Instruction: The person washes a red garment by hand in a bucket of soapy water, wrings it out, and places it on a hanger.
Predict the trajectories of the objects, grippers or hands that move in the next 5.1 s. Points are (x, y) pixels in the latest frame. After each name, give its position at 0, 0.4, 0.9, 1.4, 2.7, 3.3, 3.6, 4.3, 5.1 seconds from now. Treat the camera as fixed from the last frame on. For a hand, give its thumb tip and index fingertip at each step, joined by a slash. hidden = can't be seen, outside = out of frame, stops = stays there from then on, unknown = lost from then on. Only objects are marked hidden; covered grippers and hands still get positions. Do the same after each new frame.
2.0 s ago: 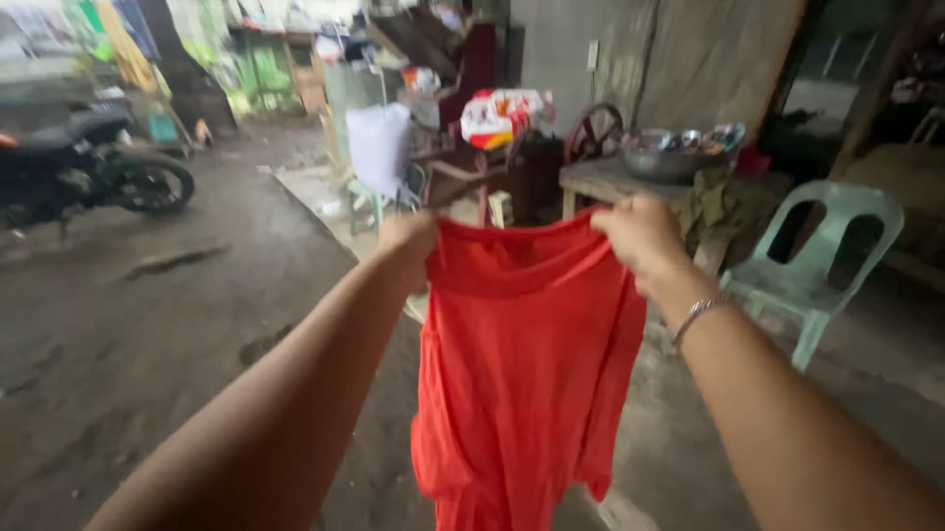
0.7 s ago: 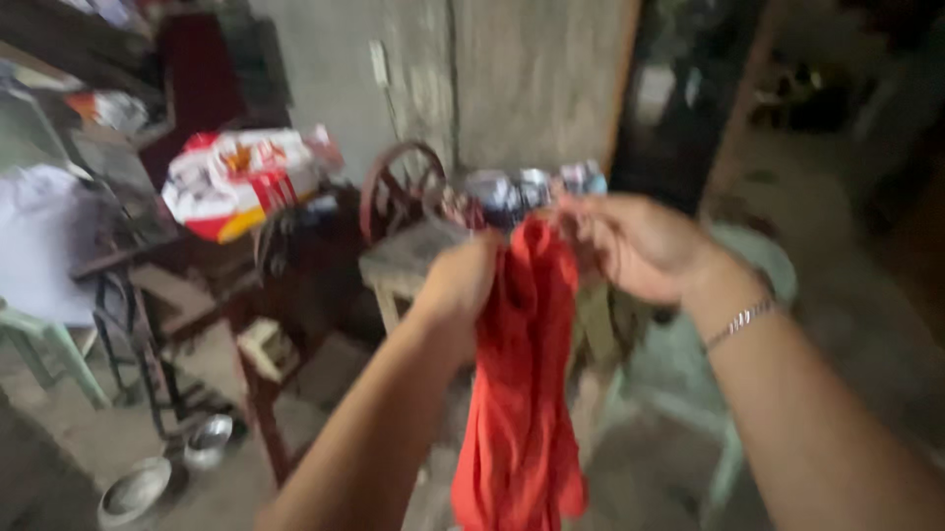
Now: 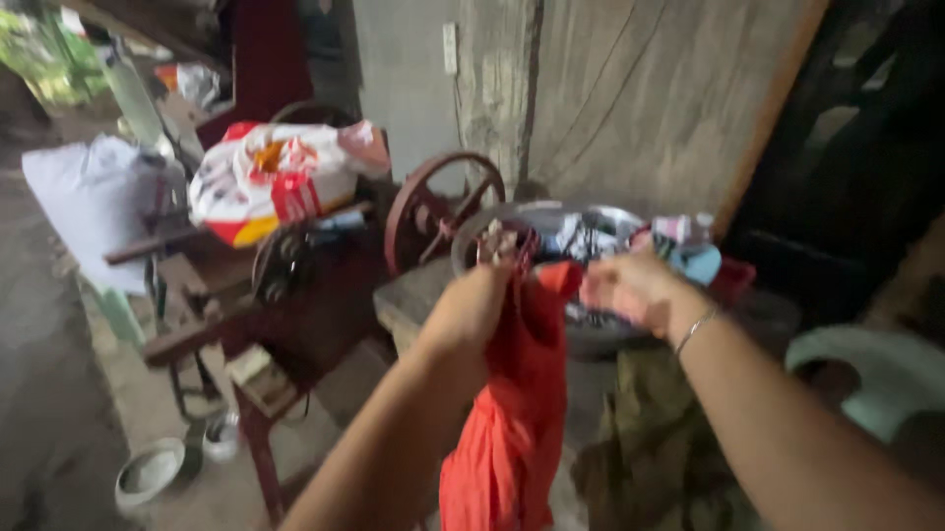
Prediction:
red T-shirt: (514, 413) (499, 379) (502, 401) (490, 409) outside outside outside outside hidden
black plastic hanger: hidden hidden hidden hidden (270, 325) outside outside outside hidden
left hand: (509, 270)/(532, 279) (493, 274)/(507, 282) (468, 282)/(480, 292) (462, 273)/(466, 302) outside outside outside unknown
right hand: (597, 268)/(596, 275) (577, 314)/(581, 314) (552, 316)/(557, 320) (597, 268)/(591, 280) (417, 279)/(401, 286) outside outside outside unknown

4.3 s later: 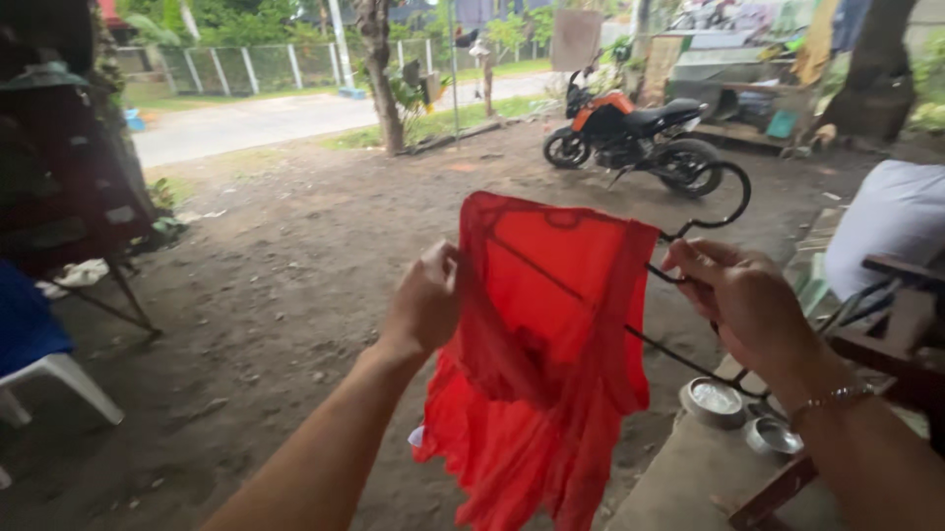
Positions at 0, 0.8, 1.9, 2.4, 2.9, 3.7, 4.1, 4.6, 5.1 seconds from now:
red T-shirt: (539, 361) (344, 389) (86, 399) outside outside outside outside outside outside
black plastic hanger: (650, 288) (451, 226) (177, 180) outside outside outside outside outside outside
left hand: (458, 261)/(456, 267) (144, 197)/(171, 169) (15, 171)/(25, 183) outside outside outside outside outside outside
right hand: (681, 246)/(670, 271) (468, 186)/(469, 208) (188, 366)/(162, 372) (155, 264)/(144, 262) (110, 228)/(91, 224) (18, 191)/outside (82, 174)/(74, 188) (18, 188)/outside outside

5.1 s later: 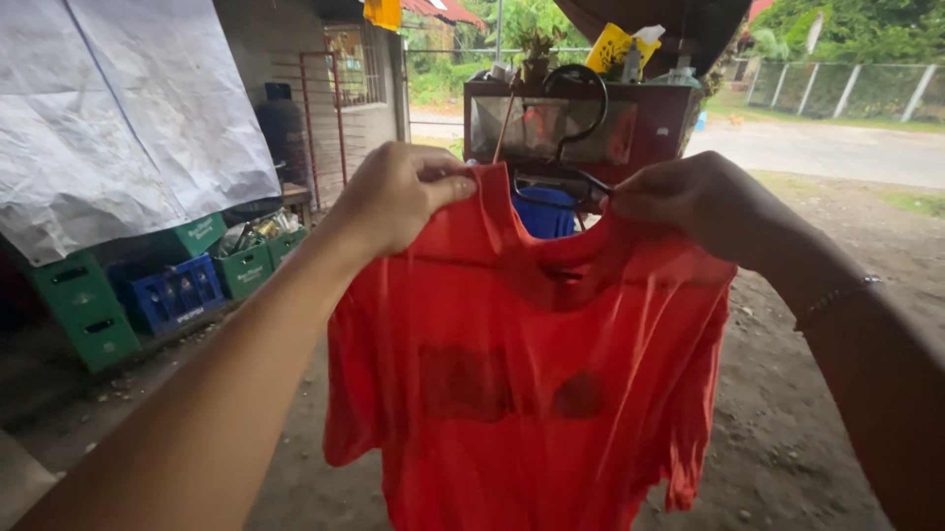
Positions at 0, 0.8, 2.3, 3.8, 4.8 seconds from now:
red T-shirt: (524, 376) (549, 340) (533, 223) (561, 213) (566, 269)
black plastic hanger: (554, 199) (588, 184) (539, 147) (572, 171) (580, 223)
left hand: (468, 193)/(466, 192) (437, 215)/(434, 226) (494, 138)/(485, 146) (546, 170)/(541, 177) (552, 218)/(551, 223)
right hand: (618, 214)/(610, 203) (640, 182)/(639, 176) (563, 143)/(574, 145) (585, 171)/(595, 177) (608, 224)/(611, 224)

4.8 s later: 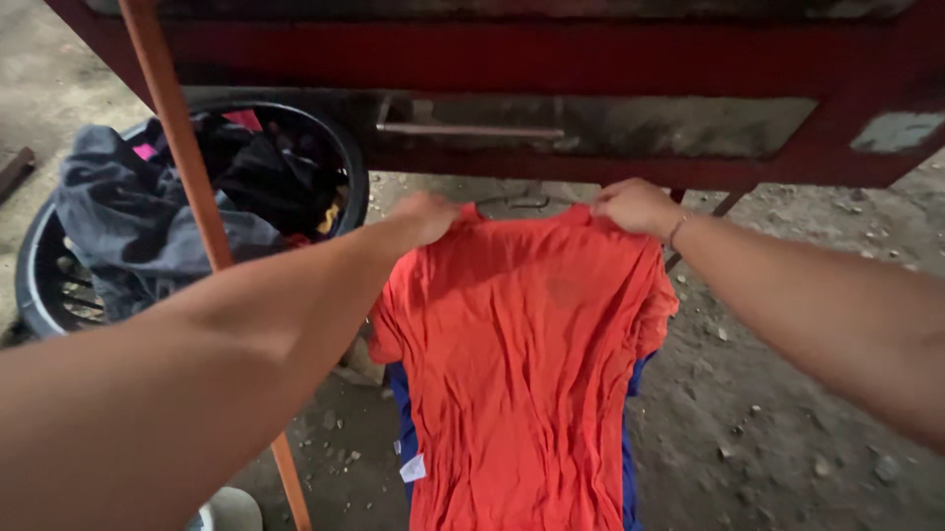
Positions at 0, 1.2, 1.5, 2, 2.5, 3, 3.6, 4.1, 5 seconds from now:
red T-shirt: (520, 369) (541, 393) (538, 375) (563, 391) (616, 398) (644, 449) (678, 487) (643, 506) (603, 405)
left hand: (446, 215)/(445, 219) (460, 285)/(459, 280) (463, 261)/(451, 247) (483, 408)/(473, 392) outside outside outside outside (486, 252)/(477, 241)
right hand: (600, 206)/(601, 196) (661, 320)/(674, 350) (644, 304)/(665, 299) (629, 484)/(633, 478) outside outside outside outside (811, 310)/(825, 308)

